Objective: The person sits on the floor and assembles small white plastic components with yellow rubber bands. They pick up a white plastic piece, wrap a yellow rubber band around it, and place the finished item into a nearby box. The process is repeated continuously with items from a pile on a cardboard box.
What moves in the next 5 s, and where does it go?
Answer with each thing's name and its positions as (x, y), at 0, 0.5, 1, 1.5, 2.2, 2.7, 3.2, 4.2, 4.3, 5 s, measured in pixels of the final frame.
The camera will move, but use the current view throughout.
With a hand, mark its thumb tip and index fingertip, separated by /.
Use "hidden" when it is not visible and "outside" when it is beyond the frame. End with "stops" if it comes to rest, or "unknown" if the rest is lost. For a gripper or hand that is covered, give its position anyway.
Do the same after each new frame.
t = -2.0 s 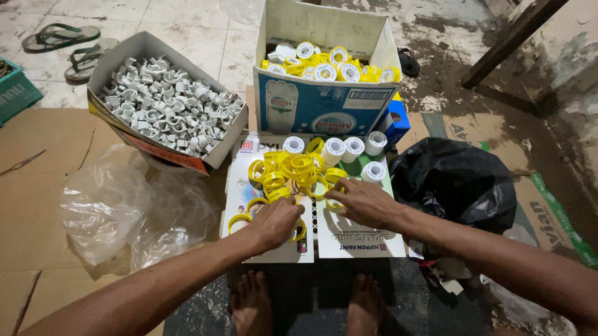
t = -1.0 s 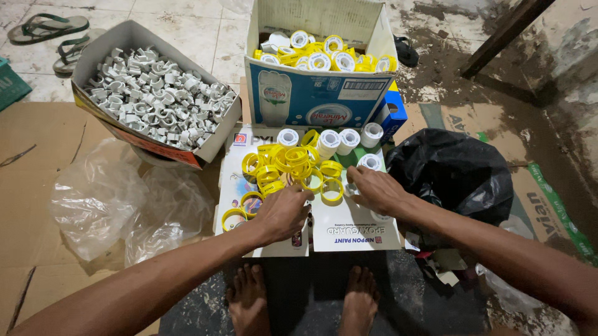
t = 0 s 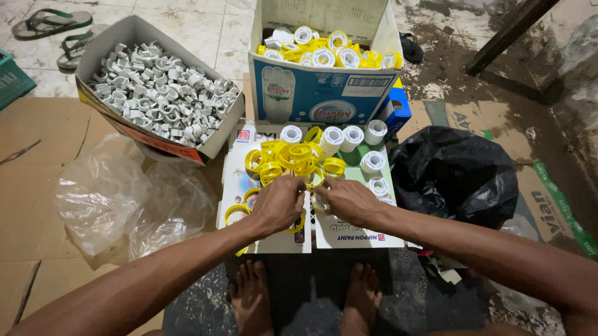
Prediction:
white tape spool: (320, 202) (319, 187) (320, 188) (321, 188) (348, 34) hidden hidden hidden hidden hidden
yellow plastic ring: (294, 221) (294, 221) (294, 221) (294, 221) (294, 221) (294, 221) (337, 199) (368, 182) (366, 180) (362, 184)
yellow plastic ring: (317, 193) (314, 187) (320, 188) (320, 187) (346, 36) hidden hidden hidden hidden hidden
white tape spool: hidden hidden hidden hidden (387, 210) (387, 210) (386, 210) (354, 188) (352, 184) (347, 187)
left hand: (302, 194)/(303, 191) (320, 186)/(305, 180) (320, 188)/(316, 180) (318, 187)/(313, 178) (304, 242)/(311, 202) (299, 242)/(308, 204) (329, 215)/(330, 186) (352, 203)/(352, 171) (354, 200)/(351, 169) (352, 195)/(345, 176)
right hand: (328, 208)/(318, 193) (321, 199)/(315, 173) (323, 182)/(317, 171) (323, 181)/(318, 170) (348, 33)/(355, 32) (361, 103)/(364, 106) (376, 221)/(386, 205) (341, 194)/(351, 172) (342, 192)/(351, 167) (348, 177)/(345, 172)

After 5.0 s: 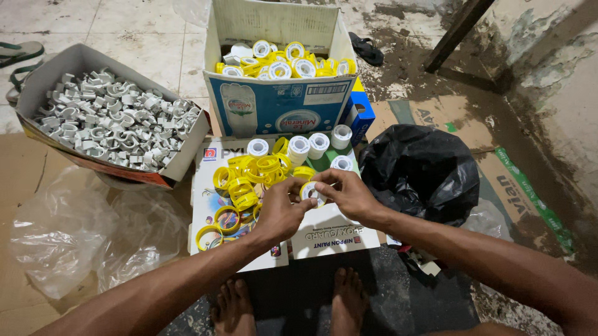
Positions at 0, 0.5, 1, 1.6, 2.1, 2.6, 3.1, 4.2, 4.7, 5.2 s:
yellow plastic ring: (312, 194) (303, 185) (290, 117) hidden hidden hidden hidden hidden hidden hidden
white tape spool: (313, 194) (305, 184) (300, 114) hidden hidden hidden hidden hidden hidden hidden
white tape spool: hidden (353, 216) (353, 216) (353, 216) (353, 216) (351, 214) (304, 198) (303, 201) (302, 163) (284, 55)
yellow plastic ring: hidden hidden hidden hidden (279, 209) (290, 208) (298, 201) (302, 199) (303, 164) (285, 57)
left hand: (319, 202)/(311, 184) (309, 188)/(295, 175) (290, 208)/(286, 190) (262, 222)/(272, 207) (279, 222)/(281, 194) (296, 223)/(292, 194) (308, 213)/(305, 185) (306, 204)/(304, 197) (302, 201)/(288, 189) (276, 216)/(276, 199)
right hand: (314, 184)/(312, 179) (315, 185)/(307, 165) (297, 128)/(301, 103) (287, 46)/(297, 31) (341, 196)/(351, 193) (348, 219)/(353, 207) (301, 208)/(298, 182) (306, 188)/(308, 186) (310, 160)/(311, 156) (297, 60)/(305, 53)

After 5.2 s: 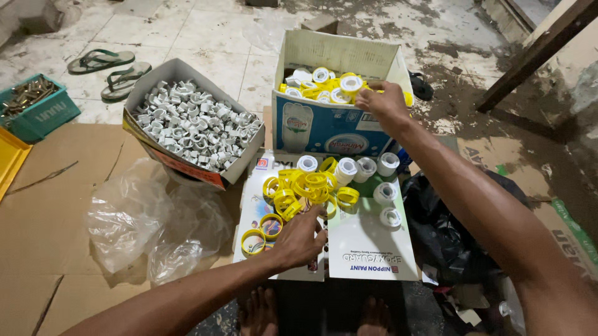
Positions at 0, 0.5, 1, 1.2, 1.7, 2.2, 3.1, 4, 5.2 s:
white tape spool: (346, 169) (348, 169) (346, 172) (349, 172) (339, 185) (339, 189) (337, 189) (359, 89) hidden
yellow plastic ring: hidden hidden (319, 186) (319, 182) (328, 186) (336, 189) (336, 189) (357, 89) hidden
left hand: (324, 231)/(325, 215) (323, 227)/(323, 218) (317, 197)/(316, 181) (319, 193)/(316, 181) (326, 184)/(327, 188) (340, 192)/(337, 185) (341, 197)/(339, 181) (316, 199)/(312, 187) (324, 186)/(323, 189)
right hand: (362, 90)/(369, 85) (353, 172)/(349, 155) (346, 178)/(345, 159) (346, 179)/(346, 160) (338, 197)/(342, 174) (340, 197)/(341, 169) (340, 185)/(340, 178) (354, 86)/(365, 76) (353, 185)/(342, 164)

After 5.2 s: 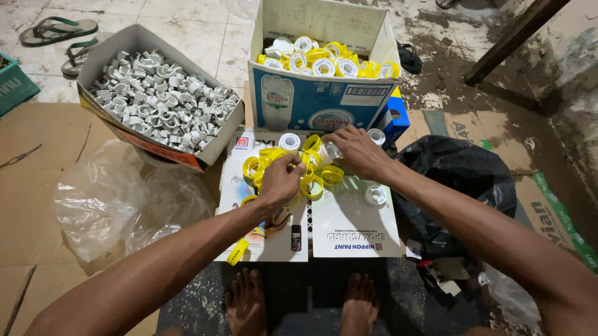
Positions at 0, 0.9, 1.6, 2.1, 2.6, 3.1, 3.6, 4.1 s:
white tape spool: (330, 150) (321, 166) (311, 159) (314, 163) (316, 177) (320, 179) (318, 128) hidden
yellow plastic ring: (305, 165) (301, 167) (301, 163) (307, 163) (314, 176) (318, 178) (318, 130) (335, 50)
left hand: (304, 164)/(304, 167) (310, 171)/(291, 159) (309, 185)/(305, 142) (311, 183)/(303, 138) (317, 181)/(314, 167) (321, 185)/(318, 175) (298, 166)/(297, 171) (265, 165)/(264, 153)
right hand: (335, 162)/(323, 140) (321, 182)/(321, 153) (306, 162)/(312, 153) (310, 174)/(314, 147) (318, 171)/(311, 160) (325, 173)/(319, 165) (311, 142)/(317, 117) (296, 108)/(292, 94)

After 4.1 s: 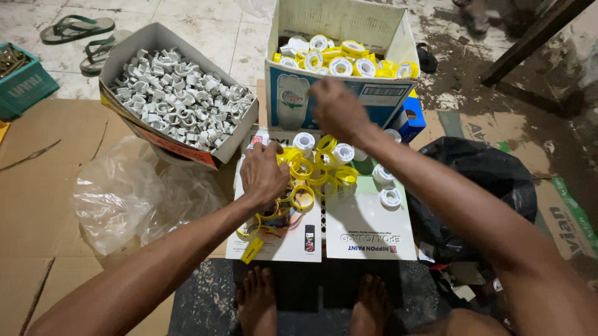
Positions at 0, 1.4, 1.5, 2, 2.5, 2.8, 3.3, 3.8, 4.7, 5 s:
white tape spool: (304, 142) (302, 150) (302, 157) (304, 165) (311, 173) (312, 182) (308, 176) (321, 81) hidden hidden
yellow plastic ring: (283, 157) (293, 161) (293, 161) (298, 166) (310, 174) (311, 182) (307, 177) (322, 83) hidden hidden
left hand: (281, 164)/(280, 151) (290, 159)/(294, 158) (293, 161)/(295, 159) (299, 173)/(308, 171) (312, 175)/(311, 165) (314, 183)/(314, 175) (308, 171)/(304, 169) (281, 165)/(281, 163) (274, 159)/(276, 144) (281, 162)/(279, 155)
right hand: (313, 107)/(310, 93) (310, 161)/(302, 136) (308, 169)/(301, 140) (304, 179)/(299, 150) (313, 175)/(307, 157) (315, 180)/(312, 170) (312, 183)/(306, 156) (316, 95)/(320, 67) (305, 160)/(292, 140) (309, 154)/(297, 136)

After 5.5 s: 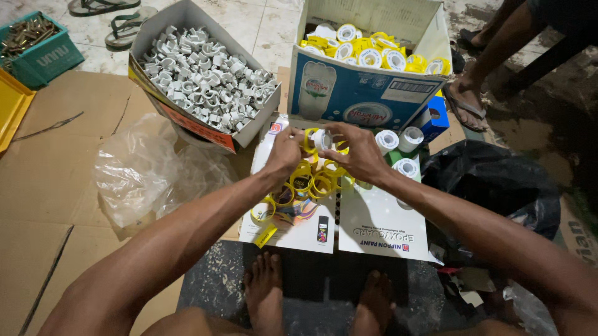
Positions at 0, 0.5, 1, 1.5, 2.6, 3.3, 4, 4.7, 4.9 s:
white tape spool: (321, 140) (331, 146) (333, 161) (333, 164) (328, 157) (363, 45) hidden hidden hidden
yellow plastic ring: (309, 141) (328, 145) (332, 160) (332, 163) (329, 157) (360, 43) hidden hidden hidden
white tape spool: hidden hidden (321, 137) (321, 137) (321, 137) (321, 137) (319, 143) (330, 141) (336, 142)
yellow plastic ring: hidden hidden hidden hidden hidden (308, 153) (304, 167) (315, 143) (323, 143)
left hand: (302, 134)/(307, 137) (330, 150)/(326, 140) (333, 162)/(330, 147) (332, 166)/(332, 149) (324, 155)/(320, 147) (304, 156)/(307, 154) (297, 172)/(299, 161) (314, 135)/(310, 137) (317, 136)/(317, 137)
right hand: (320, 152)/(322, 126) (329, 160)/(330, 124) (337, 156)/(335, 147) (335, 160)/(337, 152) (319, 169)/(321, 138) (365, 50)/(367, 23) (324, 152)/(309, 133) (325, 154)/(329, 128) (332, 151)/(340, 126)

